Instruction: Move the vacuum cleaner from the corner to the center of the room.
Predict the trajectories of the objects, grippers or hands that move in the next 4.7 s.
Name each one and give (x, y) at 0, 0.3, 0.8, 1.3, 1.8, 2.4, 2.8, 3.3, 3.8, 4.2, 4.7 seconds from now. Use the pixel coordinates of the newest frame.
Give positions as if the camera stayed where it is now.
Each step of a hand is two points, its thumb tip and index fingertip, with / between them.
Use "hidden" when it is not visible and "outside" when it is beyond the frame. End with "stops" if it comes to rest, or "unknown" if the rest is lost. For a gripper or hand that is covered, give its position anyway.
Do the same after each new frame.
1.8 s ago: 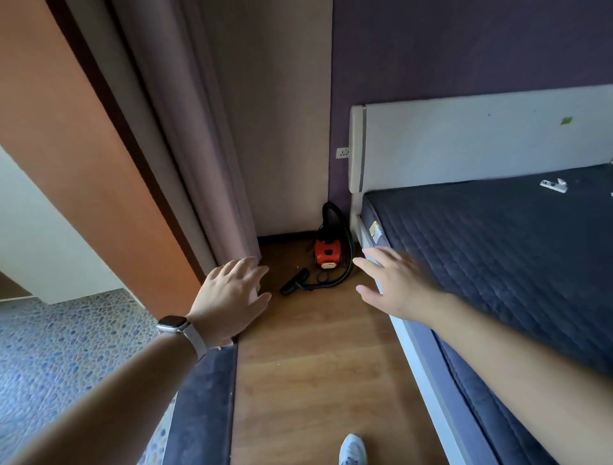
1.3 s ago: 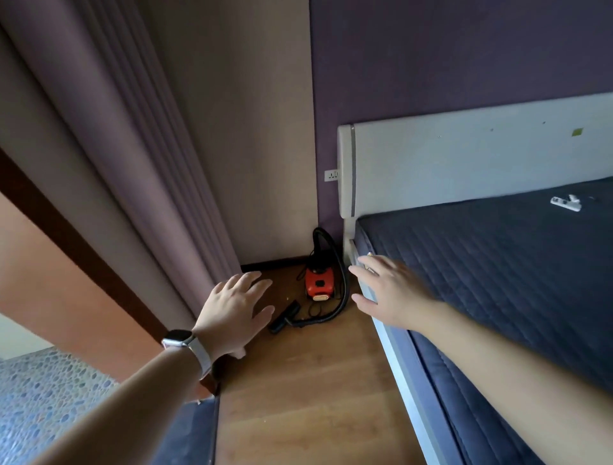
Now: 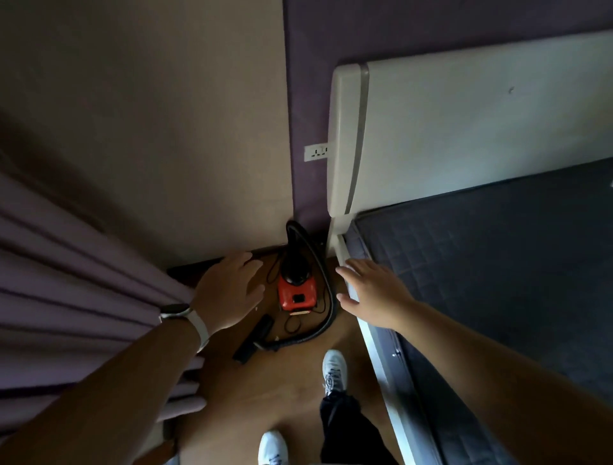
red and black vacuum cleaner with hose: (297, 284) (297, 284) (297, 284) (297, 284) (300, 285) (294, 290) (284, 284) (268, 265) (278, 237) (311, 198) (325, 162)
left hand: (264, 284)/(256, 264) (295, 247)/(286, 234) (293, 265)/(289, 259) (298, 271)/(294, 266) (300, 269)/(299, 266) (297, 269)/(296, 267) (289, 260)/(286, 257) (277, 232)/(273, 229) (292, 190)/(288, 187) (330, 143)/(324, 143) (356, 110)/(349, 119)
right hand: (339, 294)/(340, 268) (343, 261)/(343, 244) (322, 271)/(329, 258) (318, 278)/(325, 272) (323, 288)/(328, 286) (324, 284)/(327, 287) (316, 275)/(319, 277) (322, 244)/(324, 244) (365, 192)/(368, 189) (400, 150)/(410, 148) (423, 132)/(440, 133)

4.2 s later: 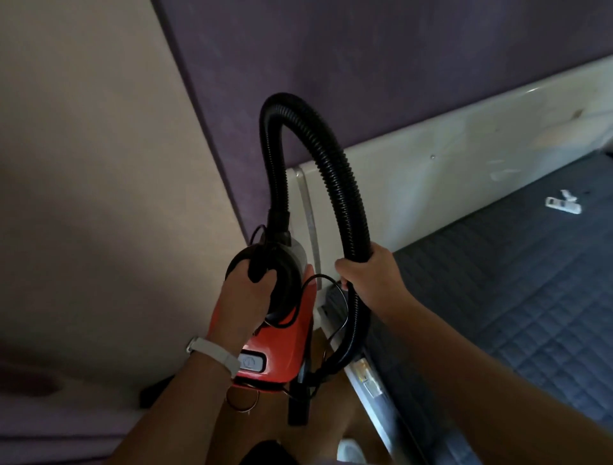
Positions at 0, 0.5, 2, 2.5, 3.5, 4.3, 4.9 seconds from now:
red and black vacuum cleaner with hose: (268, 318) (260, 282) hidden hidden hidden hidden hidden
left hand: (272, 267)/(267, 267) (289, 236)/(285, 242) unknown
right hand: (338, 267)/(346, 265) (350, 261)/(365, 265) unknown

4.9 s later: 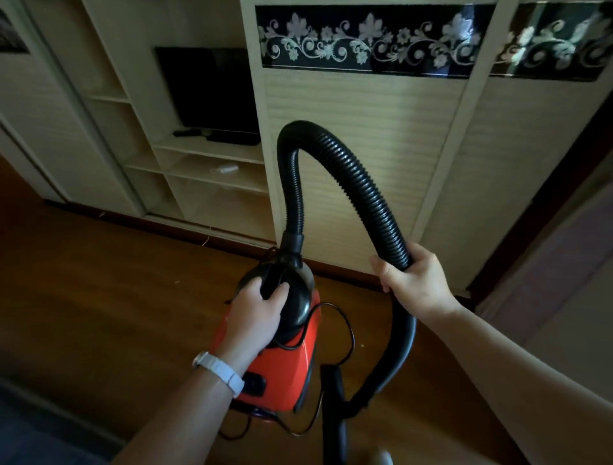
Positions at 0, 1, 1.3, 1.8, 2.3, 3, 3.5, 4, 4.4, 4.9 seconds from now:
red and black vacuum cleaner with hose: (276, 341) (249, 207) (192, 198) (114, 198) (77, 177) outside outside outside outside outside
left hand: (284, 280)/(282, 288) (232, 180)/(229, 186) (178, 175)/(177, 180) (102, 173)/(102, 180) (59, 164)/(60, 168) outside outside outside outside outside
right hand: (370, 259)/(381, 260) (270, 150)/(277, 151) (212, 143)/(221, 146) (138, 139)/(146, 140) (89, 132)/(97, 135) (2, 144)/(11, 144) outside outside outside outside

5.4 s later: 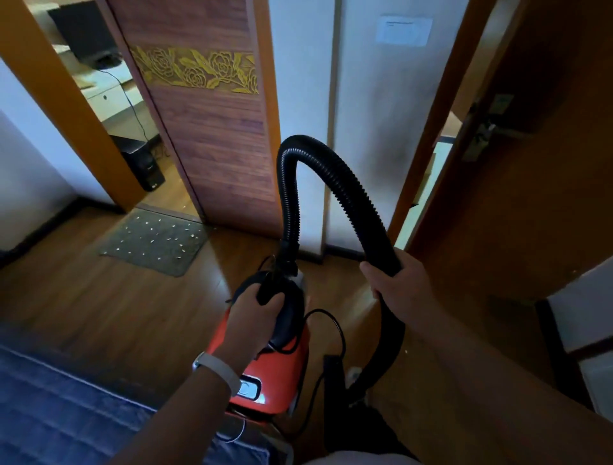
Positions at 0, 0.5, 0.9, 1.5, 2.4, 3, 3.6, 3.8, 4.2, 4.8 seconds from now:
red and black vacuum cleaner with hose: (268, 347) (297, 222) (257, 193) (143, 167) (77, 135) outside outside outside outside outside
left hand: (279, 294)/(274, 300) (277, 209)/(266, 210) (235, 191)/(230, 195) (140, 172)/(138, 174) (64, 147)/(60, 148) outside outside outside outside outside
right hand: (360, 266)/(372, 274) (330, 181)/(335, 182) (280, 158)/(285, 160) (177, 136)/(187, 145) (98, 118)/(108, 121) (23, 134)/(30, 133) outside outside outside outside

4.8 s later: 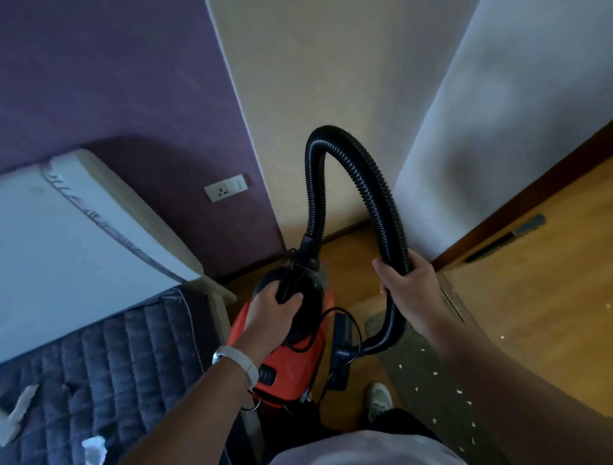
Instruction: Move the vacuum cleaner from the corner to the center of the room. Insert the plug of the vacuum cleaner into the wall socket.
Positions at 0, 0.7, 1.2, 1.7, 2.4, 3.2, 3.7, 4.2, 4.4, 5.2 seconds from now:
red and black vacuum cleaner with hose: (285, 337) (306, 289) (325, 278) (338, 280) (347, 279) (351, 277) (344, 277) stops
black power plug with cord: hidden hidden hidden hidden (345, 248) (345, 248) (349, 303) (332, 300) (337, 304) (354, 294)
left hand: (299, 289)/(298, 290) (330, 249)/(325, 253) (345, 257)/(341, 260) (357, 261)/(353, 265) (364, 259)/(359, 262) (349, 266)/(344, 271) (337, 263)/(343, 269) (317, 259)/(316, 269) (320, 255)/(324, 260) (330, 255)/(320, 259)
right hand: (374, 262)/(379, 262) (377, 246)/(380, 249) (384, 256)/(387, 256) (388, 262)/(389, 265) (386, 259)/(387, 264) (389, 263)/(397, 263) (356, 257)/(359, 246) (355, 250)/(352, 263) (352, 243)/(348, 259) (356, 231)/(356, 233)

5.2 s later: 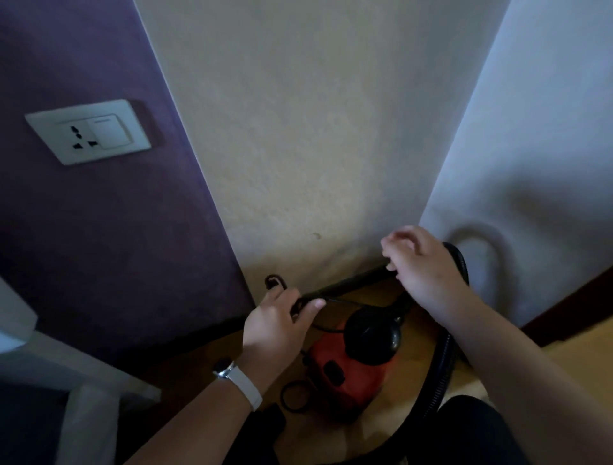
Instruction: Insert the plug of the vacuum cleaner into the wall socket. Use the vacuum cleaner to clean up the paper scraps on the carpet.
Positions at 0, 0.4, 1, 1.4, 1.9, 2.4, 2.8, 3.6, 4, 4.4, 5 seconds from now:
black power plug with cord: (375, 403) (394, 390) (270, 222) (244, 214) (134, 164) (83, 155) (91, 156) (89, 147) (84, 149) (83, 148) hidden
left hand: (319, 297)/(298, 312) (347, 355)/(316, 346) (322, 333)/(310, 315) (317, 314)/(309, 329) (182, 285)/(172, 319) (86, 256)/(91, 288) (82, 262)/(87, 289) (92, 247)/(91, 273) (129, 266)/(119, 250) (196, 296)/(200, 269) (355, 352)/(366, 324)
right hand: (382, 237)/(381, 245) (281, 267)/(285, 279) (291, 232)/(285, 255) (266, 235)/(254, 242) (125, 179)/(117, 197) (72, 161)/(76, 184) (77, 158)/(81, 186) (75, 146)/(86, 178) (68, 161)/(99, 180) (221, 267)/(233, 247) (369, 361)/(376, 341)

